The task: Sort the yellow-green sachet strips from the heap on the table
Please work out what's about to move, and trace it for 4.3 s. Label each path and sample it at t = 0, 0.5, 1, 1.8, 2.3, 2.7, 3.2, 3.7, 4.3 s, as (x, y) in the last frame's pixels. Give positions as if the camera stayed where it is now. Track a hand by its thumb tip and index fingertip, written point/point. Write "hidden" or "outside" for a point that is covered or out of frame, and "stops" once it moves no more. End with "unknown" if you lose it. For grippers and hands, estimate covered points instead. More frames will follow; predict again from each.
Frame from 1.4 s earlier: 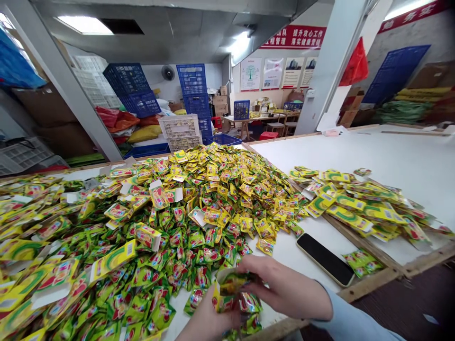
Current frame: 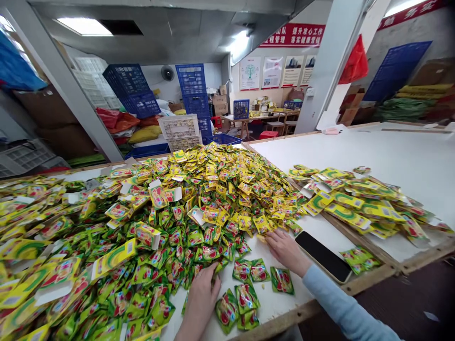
yellow-green carton: hidden hidden outside (216, 308) (211, 303) (221, 324) (231, 323) (319, 203) (321, 202)
bunch of yellow-green sachets: (264, 235) (230, 286) (228, 283) (224, 277) (227, 277) (229, 310) hidden hidden hidden
bunch of yellow-green sachets: hidden hidden hidden hidden hidden hidden hidden (265, 227) (274, 234)
left hand: (217, 276)/(219, 264) (220, 283)/(225, 272) (165, 332)/(168, 322) (231, 327)/(231, 306) (232, 329)/(226, 315) outside/(244, 304) outside/(250, 293) (238, 264)/(243, 250) (232, 251)/(238, 238)
right hand: (267, 246)/(262, 243) (236, 279)/(239, 280) unknown

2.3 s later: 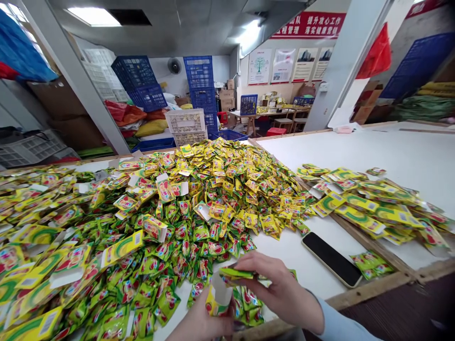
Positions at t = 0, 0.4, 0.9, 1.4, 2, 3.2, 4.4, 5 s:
yellow-green carton: (218, 298) (227, 319) (238, 319) (331, 204) stops
bunch of yellow-green sachets: (237, 275) (238, 308) hidden hidden hidden hidden hidden hidden
bunch of yellow-green sachets: hidden hidden hidden (273, 226) (282, 233) (263, 263) (275, 266) (265, 264)
left hand: (240, 326)/(233, 311) outside/(251, 302) outside/(257, 291) (244, 261)/(250, 248) (238, 247)/(244, 235) (240, 243)/(242, 238) (199, 210)/(200, 209) (208, 215)/(208, 217)
right hand: (242, 280)/(232, 273) (248, 310)/(235, 309) (252, 322)/(246, 337) (333, 211)/(331, 202) (281, 228)/(282, 225) (263, 273)/(260, 267) (271, 273)/(263, 263) (262, 274)/(256, 261)

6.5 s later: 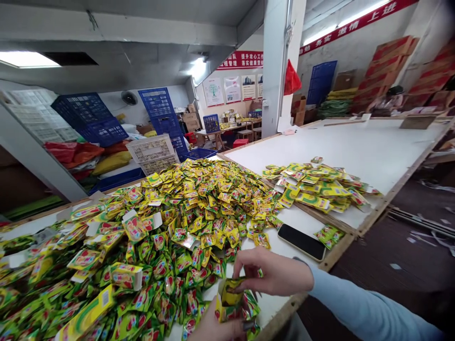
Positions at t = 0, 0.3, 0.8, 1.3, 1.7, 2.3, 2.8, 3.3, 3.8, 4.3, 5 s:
yellow-green carton: (227, 309) (236, 321) (287, 196) stops
yellow-green carton: (185, 239) (185, 239) (185, 239) (185, 239) (185, 239) (185, 239) (185, 239) (188, 246) (212, 266) (224, 280) (235, 296)
bunch of yellow-green sachets: (262, 242) (262, 242) (262, 242) (258, 232) (276, 238) (220, 245) (246, 262) (261, 255) (245, 235) (232, 254) hidden
left hand: (251, 322)/(243, 307) outside/(259, 317) (227, 273)/(233, 251) (243, 229)/(244, 226) (255, 220)/(257, 225) (224, 254)/(225, 251) (213, 257)/(217, 255) (186, 255)/(193, 232) (213, 265)/(213, 259) (238, 282)/(235, 266) (243, 316)/(245, 291)
right hand: (240, 294)/(230, 285) outside/(241, 340) (294, 207)/(288, 197) (269, 237)/(264, 237) (282, 236)/(280, 241) (227, 245)/(229, 246) (249, 264)/(242, 262) (272, 258)/(263, 253) (246, 238)/(244, 237) (234, 259)/(228, 258) (243, 272)/(239, 283)

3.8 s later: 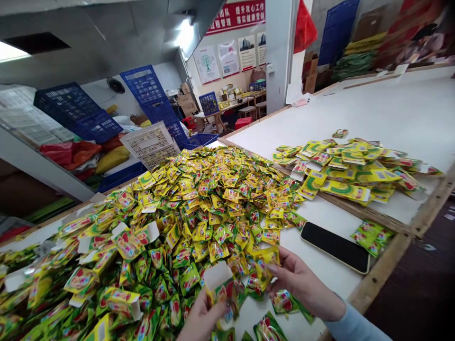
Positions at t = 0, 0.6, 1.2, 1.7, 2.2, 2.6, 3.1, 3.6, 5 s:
yellow-green carton: (223, 291) (240, 315) (256, 339) outside (285, 230) (309, 187) stops
yellow-green carton: (146, 234) (146, 234) (146, 234) (146, 234) (146, 234) (146, 234) (146, 234) (155, 227) (217, 289)
bunch of yellow-green sachets: (264, 260) (249, 296) hidden hidden hidden hidden hidden hidden hidden
bunch of yellow-green sachets: hidden hidden hidden hidden hidden (214, 287) (230, 318) (287, 282) (278, 257)
left hand: (224, 297)/(223, 280) (260, 330)/(253, 294) outside/(268, 327) outside (245, 309)/(233, 267) (207, 295)/(213, 277) (201, 299)/(215, 281) (166, 230)/(168, 218) (224, 281)/(224, 271)
right hand: (267, 266)/(262, 259) (252, 302)/(244, 300) (267, 319)/(263, 335) (269, 336)/outside (299, 234)/(299, 240) (259, 253)/(249, 231) (231, 319)/(229, 316) (305, 282)/(287, 281) (277, 259)/(278, 256)

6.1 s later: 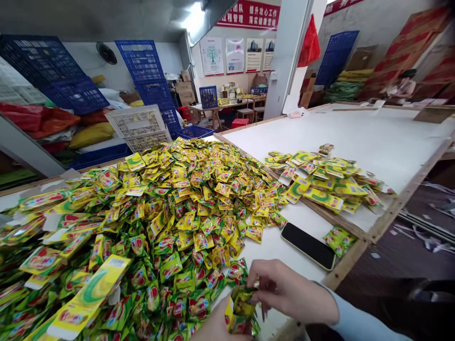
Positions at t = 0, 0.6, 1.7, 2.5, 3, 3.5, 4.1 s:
yellow-green carton: (238, 317) (294, 188) stops
yellow-green carton: (104, 280) (104, 280) (104, 280) (170, 297) (227, 276) (245, 259) (237, 278)
bunch of yellow-green sachets: hidden (215, 275) (225, 270) (216, 313) (227, 315) (245, 298) (246, 256)
left hand: outside/(256, 301) (222, 280)/(226, 261) (218, 275)/(219, 272) (170, 308)/(169, 277) (223, 281)/(224, 276) (233, 273)/(249, 248) (261, 290)/(253, 276)
right hand: (253, 305)/(247, 305) (308, 207)/(307, 201) (227, 275)/(233, 247) (222, 308)/(217, 308) (230, 320)/(223, 311) (251, 305)/(243, 299) (246, 258)/(240, 254)

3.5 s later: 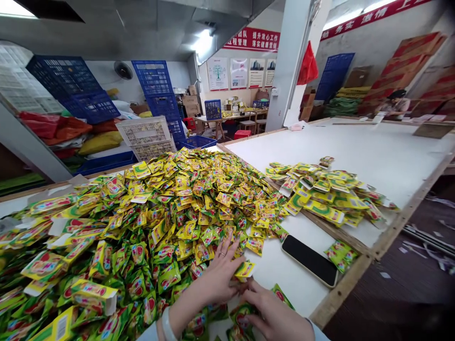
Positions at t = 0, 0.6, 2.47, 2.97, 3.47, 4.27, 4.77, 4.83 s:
yellow-green carton: (244, 271) (235, 289) hidden hidden hidden hidden hidden hidden
yellow-green carton: hidden hidden hidden hidden hidden (159, 246) (167, 292) (167, 292)
bunch of yellow-green sachets: (243, 314) (244, 268) hidden hidden hidden hidden hidden hidden
bunch of yellow-green sachets: hidden hidden hidden hidden (181, 234) (223, 259) (210, 291) (207, 299)
left hand: (232, 287)/(248, 261) (259, 304)/(252, 290) unknown
right hand: (249, 322)/(241, 316) (245, 270)/(239, 265) (305, 181)/(311, 177) (283, 176)/(280, 171) (186, 234)/(181, 223) (218, 262)/(215, 262) (202, 296)/(201, 302) (202, 304)/(202, 308)

